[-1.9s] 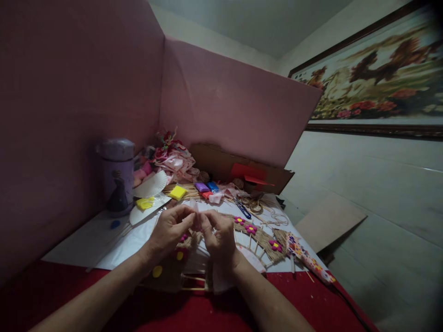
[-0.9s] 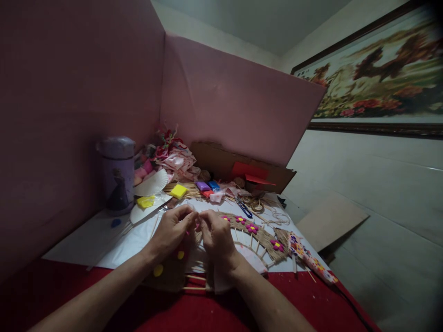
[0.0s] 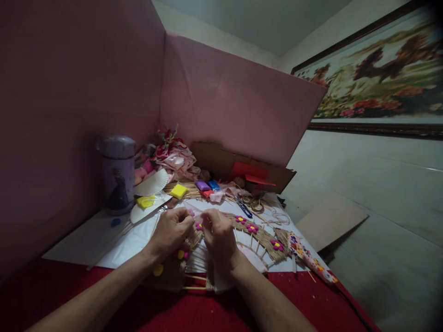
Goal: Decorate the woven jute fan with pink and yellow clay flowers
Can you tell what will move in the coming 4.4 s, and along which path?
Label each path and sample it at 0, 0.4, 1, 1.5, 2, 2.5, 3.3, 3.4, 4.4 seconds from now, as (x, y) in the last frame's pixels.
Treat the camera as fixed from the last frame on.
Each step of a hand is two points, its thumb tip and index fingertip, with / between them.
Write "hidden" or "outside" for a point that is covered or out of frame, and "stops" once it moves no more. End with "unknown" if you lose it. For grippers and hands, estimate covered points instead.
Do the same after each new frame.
clear plastic clay wrapper: (196, 214) (193, 213) (197, 209) (196, 211) (197, 212) (199, 210) (197, 214) (197, 214) (179, 195)
lump of magenta clay: (190, 213) (186, 211) (191, 210) (193, 213) (195, 213) (196, 211) (197, 215) (198, 216) (227, 202)
left hand: (191, 218)/(186, 228) (197, 226)/(192, 236) (192, 207)/(192, 209) (191, 207)/(190, 213) (191, 207)/(189, 213) (190, 206)/(188, 212) (196, 212)/(190, 217) (197, 212)/(191, 217) (176, 199)/(171, 204)
right hand: (206, 220)/(200, 218) (200, 226)/(189, 219) (202, 216)/(198, 206) (198, 219)/(195, 208) (200, 214)/(196, 213) (204, 214)/(199, 209) (195, 219)/(190, 214) (198, 217)/(193, 213) (229, 197)/(223, 195)

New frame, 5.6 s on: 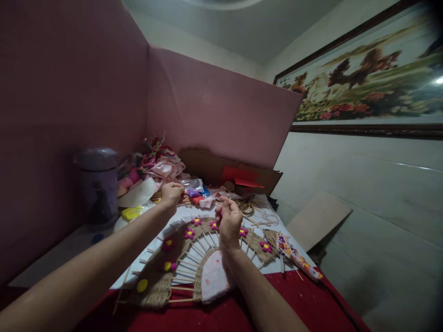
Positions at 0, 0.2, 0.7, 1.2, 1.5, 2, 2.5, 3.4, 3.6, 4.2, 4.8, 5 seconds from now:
clear plastic clay wrapper: (192, 185) (203, 188) (214, 194) stops
lump of magenta clay: hidden hidden (203, 215) (164, 200) (157, 211) (172, 217) (181, 222) (179, 222) (178, 223) (171, 219) (183, 222) (180, 225)
left hand: (187, 188)/(185, 186) (200, 185)/(198, 182) (201, 210)/(201, 208) (172, 202)/(173, 199) (162, 200)/(167, 205) (174, 212)/(178, 213) (182, 222)/(179, 221) (182, 224)/(183, 220) (184, 224)/(183, 223) (176, 220)/(173, 216) (183, 223)/(186, 223) (189, 228)/(189, 228)
right hand: (226, 198)/(221, 199) (228, 198)/(218, 202) (194, 217)/(203, 200) (200, 217)/(195, 211) (194, 222)/(193, 233) (189, 227)/(186, 230) (184, 231)/(181, 222) (185, 229)/(183, 226) (186, 228)/(184, 228) (184, 228)/(185, 230) (186, 222)/(191, 218) (186, 223)/(192, 225)

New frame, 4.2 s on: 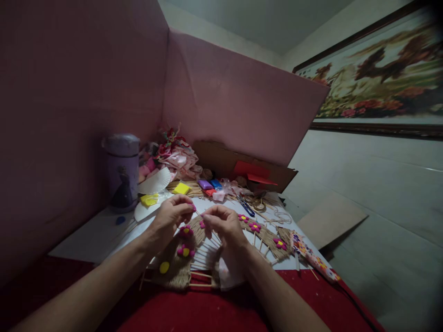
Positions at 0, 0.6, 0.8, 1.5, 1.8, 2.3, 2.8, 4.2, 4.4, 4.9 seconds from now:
lump of magenta clay: (191, 207) (203, 211) (200, 213) (186, 224) (185, 222) (186, 225) (186, 227) (186, 223) stops
small magenta clay petal: hidden hidden hidden (211, 205) (207, 208) (203, 216) (204, 213) (213, 208) (208, 212) (210, 210)
left hand: (196, 208)/(193, 204) (204, 211)/(205, 212) (211, 217)/(209, 218) (201, 209)/(203, 208) (200, 206)/(199, 211) (204, 211)/(204, 208) (202, 214)/(203, 201) (201, 214)/(201, 201) (201, 213)/(201, 201) (199, 207)/(202, 206)
right hand: (205, 216)/(205, 219) (207, 211)/(210, 208) (207, 212)/(211, 215) (214, 209)/(209, 205) (210, 212)/(205, 210) (203, 218)/(201, 215) (209, 214)/(206, 214) (215, 215)/(209, 210) stops

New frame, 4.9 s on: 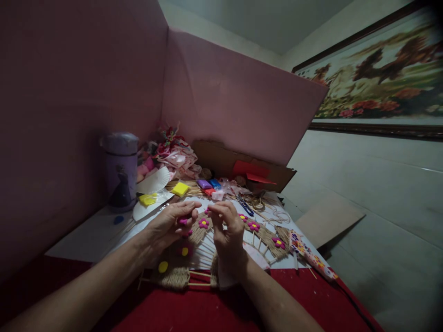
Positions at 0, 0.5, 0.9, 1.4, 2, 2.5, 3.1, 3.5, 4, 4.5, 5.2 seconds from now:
lump of magenta clay: (183, 221) (184, 223) (183, 223) (183, 223) (184, 225) (181, 224) (181, 228) (180, 229) (181, 230) (181, 230) (180, 227)
small magenta clay petal: (208, 209) (214, 207) (214, 206) (206, 211) (211, 209) (209, 207) (203, 213) (204, 214) (205, 217) (203, 217) (198, 224)
left hand: (198, 206)/(200, 205) (200, 207)/(207, 207) (198, 207)/(206, 207) (202, 207)/(203, 213) (202, 209)/(197, 216) (198, 205)/(196, 214) (199, 207)/(201, 210) (199, 205)/(199, 218) (201, 207)/(198, 218) (201, 208)/(199, 219) (199, 207)/(197, 212)
right hand: (214, 214)/(209, 209) (217, 213)/(212, 206) (217, 211)/(211, 205) (208, 212)/(209, 206) (214, 211)/(210, 205) (213, 210)/(207, 209) (209, 218)/(202, 214) (209, 222)/(202, 217) (209, 224)/(202, 219) (208, 225)/(202, 217) (201, 228)/(198, 223)

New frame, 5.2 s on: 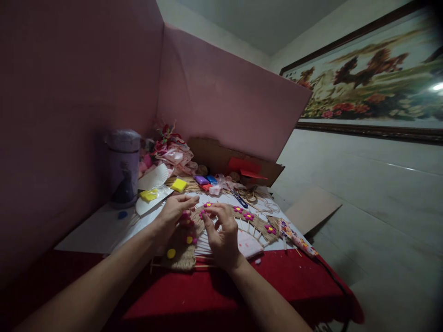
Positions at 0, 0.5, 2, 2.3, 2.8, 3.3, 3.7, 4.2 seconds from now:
small magenta clay petal: (202, 214) (190, 244) stops
left hand: (202, 199)/(200, 204) (191, 209)/(193, 198) stops
right hand: (205, 217)/(202, 213) (195, 247)/(189, 246) (197, 258)/(187, 245) (202, 254)/(189, 238) (191, 253)/(182, 237) (204, 250)/(189, 233) (202, 253)/(186, 244) (204, 255)/(187, 245)

